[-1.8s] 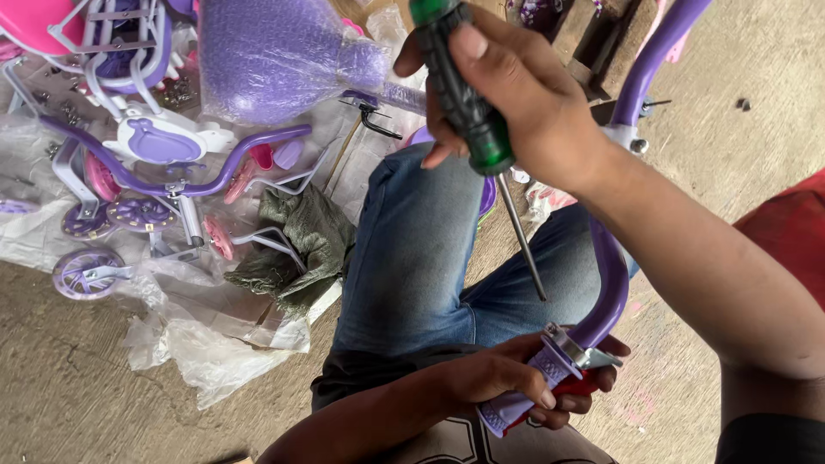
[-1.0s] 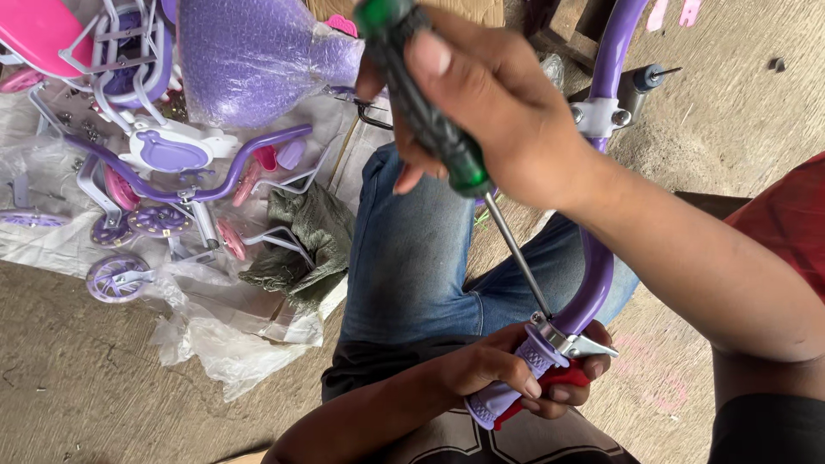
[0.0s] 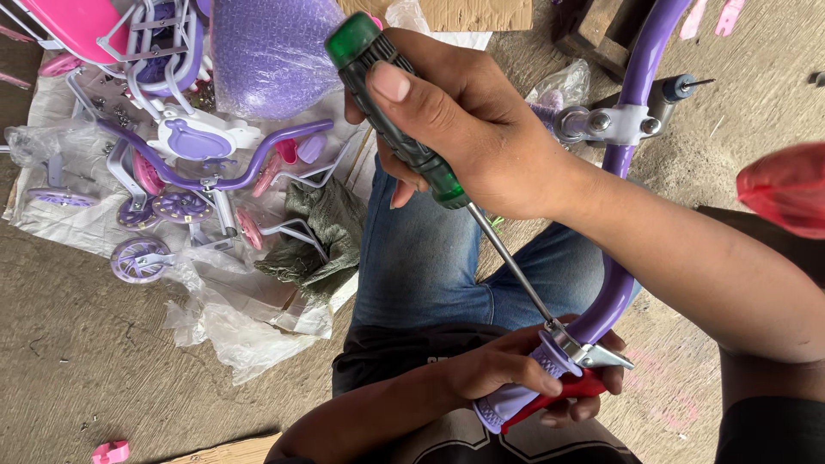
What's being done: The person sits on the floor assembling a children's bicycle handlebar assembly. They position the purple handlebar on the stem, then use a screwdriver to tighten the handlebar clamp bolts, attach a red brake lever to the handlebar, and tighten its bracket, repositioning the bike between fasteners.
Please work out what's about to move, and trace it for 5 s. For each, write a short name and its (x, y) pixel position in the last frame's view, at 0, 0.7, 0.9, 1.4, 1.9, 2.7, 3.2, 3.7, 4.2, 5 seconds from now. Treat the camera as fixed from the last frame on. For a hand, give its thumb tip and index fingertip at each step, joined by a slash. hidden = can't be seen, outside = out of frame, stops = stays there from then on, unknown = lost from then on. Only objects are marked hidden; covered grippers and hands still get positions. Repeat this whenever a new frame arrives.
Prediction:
green and black screwdriver: (441, 180) (432, 186) (429, 187) (411, 205) (420, 192) (407, 198) (412, 197) (414, 190) (430, 184) (393, 230)
left hand: (548, 387)/(603, 351) (564, 377)/(579, 331) (564, 375)/(576, 331) (567, 375)/(578, 322) (565, 377)/(576, 329) (568, 373)/(578, 330) (570, 372)/(578, 328) (571, 370)/(579, 325) (564, 370)/(572, 327) (567, 372)/(578, 327)
right hand: (390, 83)/(355, 111) (388, 92)/(363, 135) (380, 96)/(355, 139) (346, 121)/(329, 151) (364, 107)/(338, 137) (334, 135)/(333, 151) (346, 149)/(321, 134) (352, 89)/(306, 113) (348, 115)/(320, 72) (309, 188)/(291, 179)

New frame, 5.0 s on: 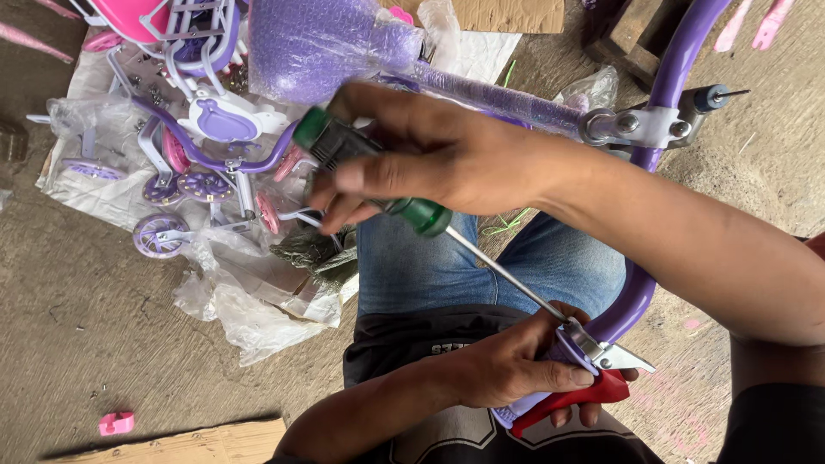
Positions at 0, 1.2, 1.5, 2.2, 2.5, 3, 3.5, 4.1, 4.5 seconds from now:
green and black screwdriver: (420, 211) (419, 222) (413, 218) (431, 221) (431, 212) (429, 206) (419, 213) (448, 230) (434, 212)
left hand: (577, 374)/(591, 331) (603, 387)/(589, 334) (604, 390)/(585, 337) (605, 392)/(585, 336) (607, 391)/(585, 336) (606, 390)/(581, 337) (602, 386)/(582, 339) (613, 382)/(593, 338) (608, 378)/(586, 327)
right hand: (345, 161)/(325, 156) (339, 184)/(318, 162) (337, 149)/(306, 159) (315, 144)/(294, 134) (340, 146)/(319, 151) (330, 129)/(288, 132) (322, 135)/(279, 137) (342, 155)/(295, 154) (329, 189)/(302, 144)

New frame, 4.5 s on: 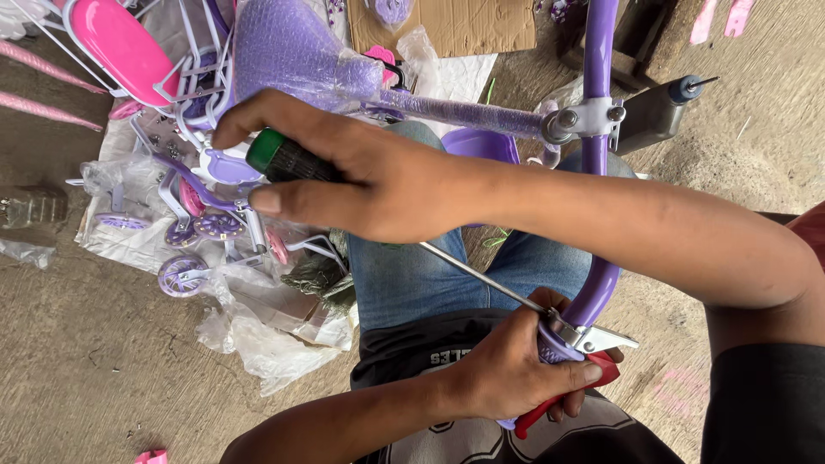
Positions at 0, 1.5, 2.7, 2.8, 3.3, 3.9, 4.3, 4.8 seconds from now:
green and black screwdriver: (387, 217) (381, 224) (373, 227) (375, 230) (379, 228) (381, 239) (375, 245) (379, 251)
purple bicycle frame with handlebar and saddle: (590, 117) (598, 116) (600, 113) (601, 113) (603, 110) stops
left hand: (595, 369)/(575, 321) (600, 372)/(587, 329) (602, 373)/(590, 325) (604, 372)/(592, 325) (609, 371)/(592, 328) (606, 367)/(592, 323) (614, 367)/(599, 324) (615, 374)/(598, 331)
right hand: (283, 205)/(261, 169) (283, 169)/(283, 201) (255, 223)/(277, 190) (259, 233)/(275, 182) (268, 239)/(263, 169) (264, 221)/(273, 199) (245, 254)/(246, 200) (270, 233)/(271, 226)

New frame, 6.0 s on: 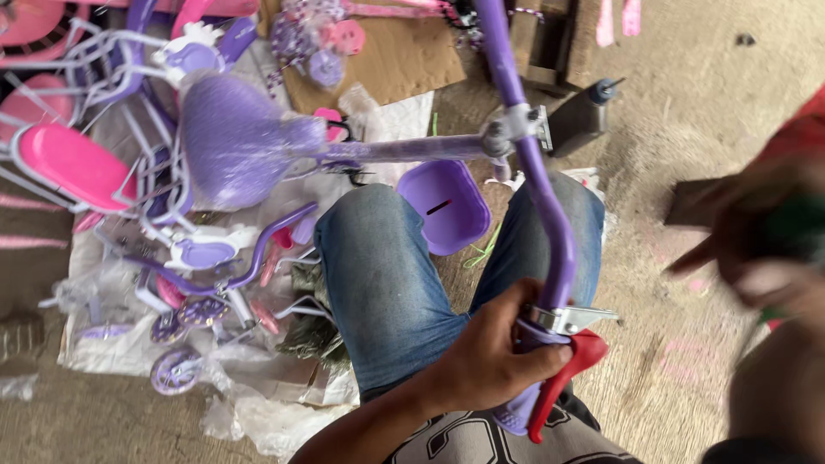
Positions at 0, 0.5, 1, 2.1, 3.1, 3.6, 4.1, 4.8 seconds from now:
green and black screwdriver: (789, 251) (600, 365) (619, 331) (616, 312) (559, 124) (576, 188) (646, 368) (607, 411)
purple bicycle frame with handlebar and saddle: (513, 126) (515, 109) (511, 96) (513, 84) (509, 90) (482, 186) (478, 222) (477, 197)
left hand: (566, 356)/(559, 310) (569, 346)/(548, 291) (530, 294)/(548, 281) (519, 317)/(536, 318) (483, 348)/(472, 258) (494, 421)/(491, 371) (509, 416)/(493, 386) (489, 396)/(479, 349)
right hand: (711, 259)/(690, 206) (566, 377)/(596, 340) (590, 338)/(600, 304) (573, 320)/(581, 246) (533, 89)/(506, 66) (550, 159)/(533, 149) (608, 311)/(597, 298) (571, 342)/(559, 312)

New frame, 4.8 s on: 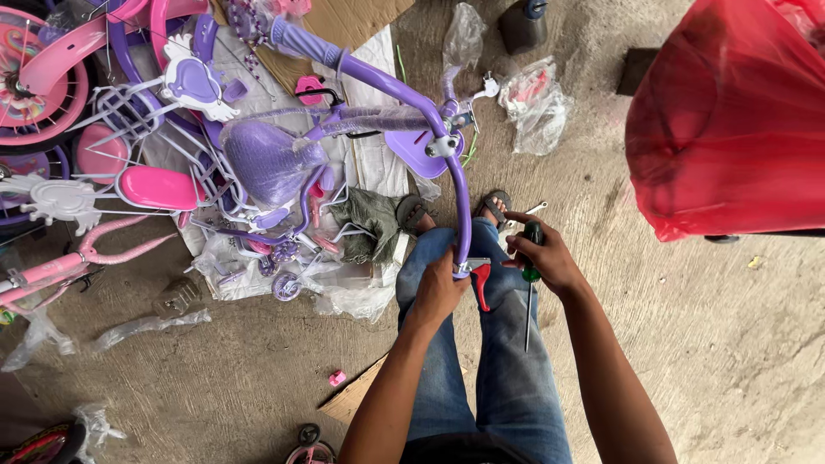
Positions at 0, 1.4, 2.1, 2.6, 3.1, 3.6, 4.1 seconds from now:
green and black screwdriver: (531, 272) (496, 205) (500, 154) (497, 89) (597, 255) (557, 404) (532, 379)
purple bicycle frame with handlebar and saddle: (438, 142) (448, 174) (442, 144) (434, 102) (445, 112) (418, 111) (416, 99)
left hand: (468, 274)/(459, 248) (467, 298)/(447, 287) (458, 282)/(440, 266) (435, 226)/(425, 214) (414, 243)/(400, 224) (398, 241)/(369, 217) (397, 232)/(363, 202)
right hand: (508, 240)/(505, 216) (464, 189)/(469, 180) (456, 133)/(461, 135) (440, 58)/(449, 56) (568, 219)/(577, 213) (534, 362)/(537, 362) (519, 342)/(520, 338)

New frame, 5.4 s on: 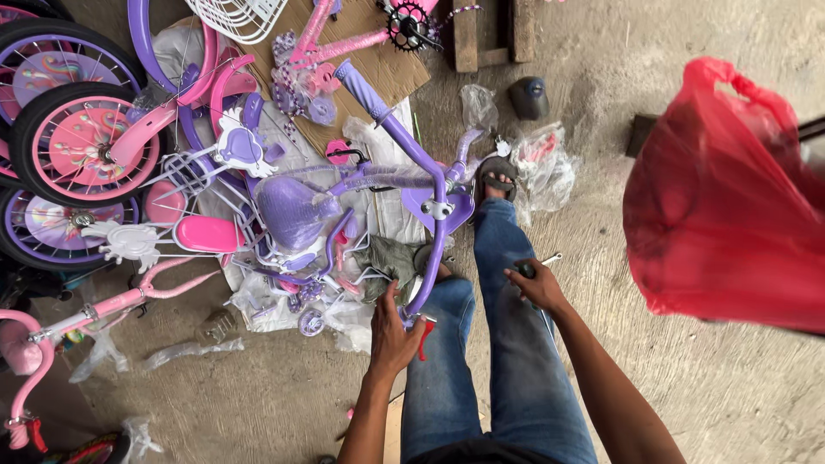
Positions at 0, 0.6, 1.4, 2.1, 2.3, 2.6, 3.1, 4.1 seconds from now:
green and black screwdriver: (535, 291) (480, 173) (471, 158) (468, 154) (469, 148) (474, 145) (487, 163) (437, 181)
purple bicycle frame with handlebar and saddle: (432, 201) (413, 155) (421, 145) (415, 134) (414, 130) (413, 130) (427, 142) (407, 143)
left hand: (422, 318)/(397, 285) (400, 260)/(391, 249) (420, 254)/(412, 242) (423, 238)/(415, 229) (427, 235)/(420, 229) (433, 236)/(426, 226) (439, 265)/(434, 250) (338, 23)/(342, 48)
right hand: (500, 267)/(510, 260) (437, 156)/(439, 138) (432, 147)/(437, 141) (429, 125)/(447, 119) (424, 120)/(442, 112) (423, 123)/(442, 115) (442, 154)/(451, 147) (415, 186)/(429, 170)

